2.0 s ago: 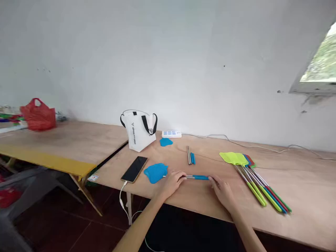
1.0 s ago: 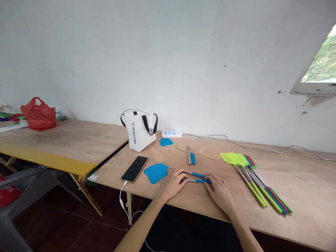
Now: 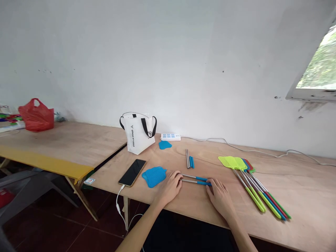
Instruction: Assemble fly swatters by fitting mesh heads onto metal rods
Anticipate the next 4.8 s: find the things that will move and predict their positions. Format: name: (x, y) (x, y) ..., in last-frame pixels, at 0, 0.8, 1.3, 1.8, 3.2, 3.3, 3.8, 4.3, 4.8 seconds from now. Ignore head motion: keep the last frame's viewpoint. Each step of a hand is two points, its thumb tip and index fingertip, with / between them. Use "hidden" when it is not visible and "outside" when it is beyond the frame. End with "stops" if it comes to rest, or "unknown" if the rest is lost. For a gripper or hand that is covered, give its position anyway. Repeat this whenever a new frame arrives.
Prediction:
telescopic metal rod with blue grip: (195, 182) (195, 182) (197, 182) (197, 183) (197, 188) (199, 186) (204, 181) (201, 184) (200, 186)
telescopic metal rod with blue grip: (193, 177) (193, 177) (195, 177) (196, 179) (196, 184) stops
blue mesh swatter head: (155, 176) (155, 176) (155, 176) (155, 176) (159, 179) (158, 177) (162, 166) (165, 168) (164, 167)
left hand: (180, 180)/(184, 179) (175, 178)/(182, 175) (176, 179)/(183, 178) (178, 180)/(184, 178) (161, 181)/(156, 170) (160, 176)/(157, 170) (164, 161)/(159, 164) (167, 159)/(164, 166) (167, 160)/(163, 165)
right hand: (209, 186)/(206, 184) (212, 188)/(208, 185) (210, 187)/(207, 184) (205, 186)/(206, 184) (196, 187)/(196, 190) (198, 186)/(197, 188) (203, 184)/(200, 178) (202, 186)/(199, 190) (200, 188)/(195, 186)

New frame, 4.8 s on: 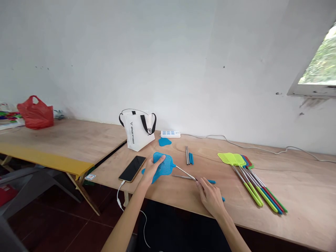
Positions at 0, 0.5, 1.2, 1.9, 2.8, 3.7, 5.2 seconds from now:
telescopic metal rod with blue grip: (198, 181) (207, 192) (212, 193) (211, 195) (196, 190) stops
telescopic metal rod with blue grip: (192, 178) (192, 178) (192, 178) (192, 178) (192, 178) (200, 178) (197, 180)
blue mesh swatter head: (163, 164) (171, 172) (177, 173) (177, 175) (159, 181) (166, 183) (166, 183)
blue mesh swatter head: (152, 174) (152, 174) (152, 174) (152, 174) (152, 174) (165, 166) (165, 172)
left hand: (166, 156)/(162, 161) (175, 165)/(168, 170) (182, 168)/(174, 173) (183, 167)/(175, 173) (164, 177)/(162, 172) (166, 169)/(158, 160) (170, 179)/(161, 163)
right hand: (199, 183)/(194, 181) (194, 186)/(191, 184) (198, 185)/(195, 185) (197, 185)/(193, 185) (200, 181)/(199, 180) (205, 181)/(203, 182) (202, 182)/(199, 183)

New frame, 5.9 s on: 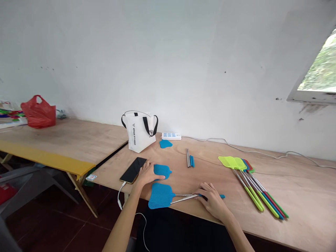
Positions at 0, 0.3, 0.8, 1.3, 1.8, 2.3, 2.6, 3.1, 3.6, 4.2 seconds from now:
telescopic metal rod with blue grip: (196, 196) (199, 191) (205, 179) (203, 181) (202, 181) (211, 193) (211, 193) (200, 179) stops
blue mesh swatter head: (161, 172) (156, 164) (166, 159) (170, 163) (170, 164) (176, 179) (178, 180) (167, 168) (169, 174) (169, 174)
left hand: (164, 177)/(155, 165) (158, 164)/(151, 155) (166, 156)/(164, 157) (169, 157)/(169, 157) (171, 160)/(170, 158) (182, 180)/(177, 178) (184, 181)/(180, 180) (172, 165)/(169, 167) (167, 167)/(164, 164) (169, 171)/(166, 171)
right hand: (197, 194)/(192, 195) (200, 189)/(194, 188) (206, 183)/(201, 173) (203, 185)/(197, 175) (205, 186)/(198, 176) (197, 189)/(194, 190) (198, 190)/(192, 188) (207, 183)/(204, 180) (222, 182)/(221, 181) (216, 183)/(215, 185)

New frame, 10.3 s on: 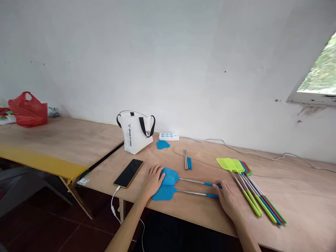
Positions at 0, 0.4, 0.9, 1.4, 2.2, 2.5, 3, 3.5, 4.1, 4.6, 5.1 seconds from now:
telescopic metal rod with blue grip: (202, 183) (202, 183) (202, 183) (200, 182) (216, 183) (217, 185) (204, 189) (203, 193) (215, 184) stops
blue mesh swatter head: (169, 176) (168, 176) (167, 177) (158, 174) (154, 172) (156, 174) (160, 178) (163, 183) (152, 173) (147, 177) (146, 175)
left hand: (164, 173)/(164, 169) (165, 173)/(164, 168) (164, 169)/(164, 166) (177, 178)/(177, 181) (173, 176)/(172, 180) (176, 177)/(174, 181) (183, 183)/(182, 187) (187, 187)/(186, 191) (174, 176)/(172, 180) (174, 180)/(169, 184) (174, 180)/(167, 182)
right hand: (216, 185)/(215, 188) (215, 185)/(214, 189) (215, 185)/(213, 186) (214, 185)/(212, 182) (231, 190)/(226, 187) (232, 191)/(228, 190) (202, 188)/(198, 189) (197, 192)/(196, 195) (231, 190)/(227, 189) (236, 193)/(233, 190) (234, 192)/(233, 189)

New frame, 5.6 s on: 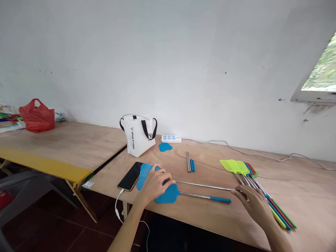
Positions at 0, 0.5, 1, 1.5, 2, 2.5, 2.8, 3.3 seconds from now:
telescopic metal rod with blue grip: (215, 188) (206, 197) (202, 196) (203, 195) (204, 194) (217, 189) (217, 189) (209, 190)
blue mesh swatter head: (148, 177) (160, 186) (159, 186) (159, 186) (161, 185) (154, 181) (152, 181) (148, 178)
left hand: (177, 180)/(170, 185) (189, 190)/(184, 196) (189, 194)/(184, 195) (187, 193)/(187, 195) (187, 190)/(187, 194) (178, 182)/(175, 188) stops
right hand: (230, 191)/(233, 195) (199, 194)/(202, 201) (196, 196)/(199, 200) (198, 194)/(198, 199) (199, 194)/(198, 198) (235, 195)/(230, 194) (235, 194)/(231, 192) (220, 193)/(218, 195)

